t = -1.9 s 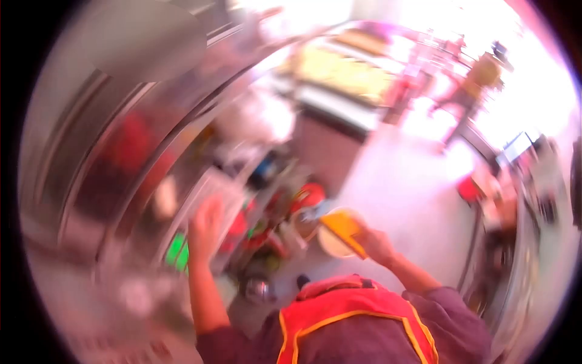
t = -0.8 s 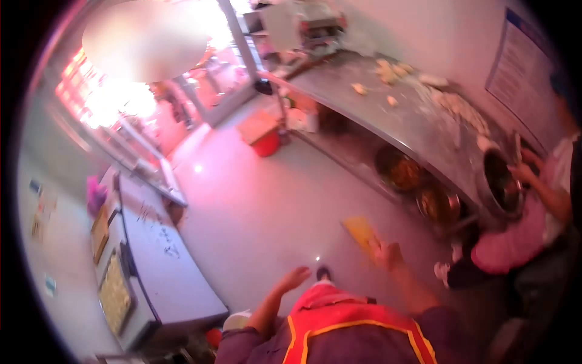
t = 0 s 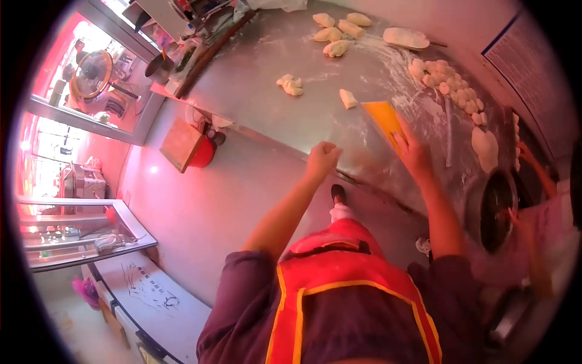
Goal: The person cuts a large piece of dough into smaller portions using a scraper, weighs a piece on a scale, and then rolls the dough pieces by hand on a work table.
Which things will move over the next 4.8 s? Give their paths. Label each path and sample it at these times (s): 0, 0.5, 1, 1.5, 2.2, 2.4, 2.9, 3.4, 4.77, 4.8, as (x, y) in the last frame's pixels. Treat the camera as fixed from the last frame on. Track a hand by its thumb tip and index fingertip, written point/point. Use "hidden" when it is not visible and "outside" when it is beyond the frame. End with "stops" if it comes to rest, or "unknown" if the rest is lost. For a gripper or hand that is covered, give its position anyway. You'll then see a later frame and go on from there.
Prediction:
yellow dough scraper: (385, 121) (358, 85) (342, 84) (235, 235) outside outside outside outside outside outside
small cut piece of dough: (349, 102) (344, 100) (315, 132) (246, 296) outside outside outside hidden hidden hidden
left hand: (340, 152)/(336, 152) (350, 101)/(341, 106) (311, 128)/(314, 131) (238, 293)/(240, 284) outside outside outside outside outside outside
right hand: (399, 137)/(399, 115) (381, 94)/(366, 79) (365, 90)/(352, 72) (242, 231)/(222, 221) outside outside outside outside outside outside

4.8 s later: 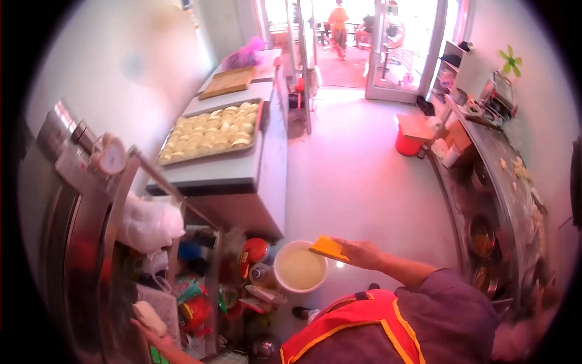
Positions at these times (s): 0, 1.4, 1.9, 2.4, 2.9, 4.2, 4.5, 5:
yellow dough scraper: (329, 248) (528, 215) (530, 205) (526, 198) (525, 193) (517, 181) (521, 190) (522, 189)
oblong dough portion: (149, 318) (499, 181) (513, 177) (510, 154) (511, 153) (521, 160) stops
clump of dough scraps: (503, 164) (503, 164) (503, 164) (503, 164) (503, 164) (510, 178) (509, 183) (510, 154)
left hand: (134, 320)/(139, 314) (500, 172)/(502, 182) (514, 172)/(515, 177) (510, 160)/(511, 152) (514, 151)/(512, 151) (513, 182)/(516, 178) (511, 184)/(512, 183) (512, 148)/(514, 152)
right hand: (343, 253)/(334, 237) (531, 218)/(534, 220) (533, 208)/(535, 211) (527, 198)/(530, 204) (527, 194)/(530, 199) (519, 183)/(521, 187) (524, 191)/(526, 197) (524, 191)/(527, 195)

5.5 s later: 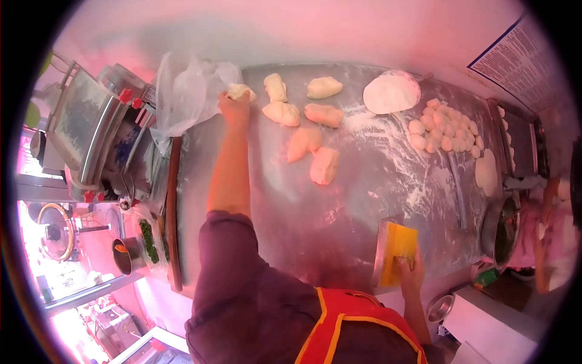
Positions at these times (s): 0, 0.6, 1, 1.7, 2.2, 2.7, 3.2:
yellow dough scraper: (396, 253) (391, 246) (388, 238) (381, 231) (339, 264) (421, 274) (426, 265)
left hand: (245, 92)/(229, 89) (216, 104)/(212, 98) (221, 102)/(219, 99) (339, 267)/(340, 253) (317, 294)/(320, 280) (389, 276)/(391, 255) unknown
right hand: (403, 260)/(414, 242) (399, 253)/(409, 237) (397, 247)/(407, 229) (392, 245)/(389, 235) (427, 281)/(439, 260) (397, 293)/(387, 276) (405, 276)/(406, 255)

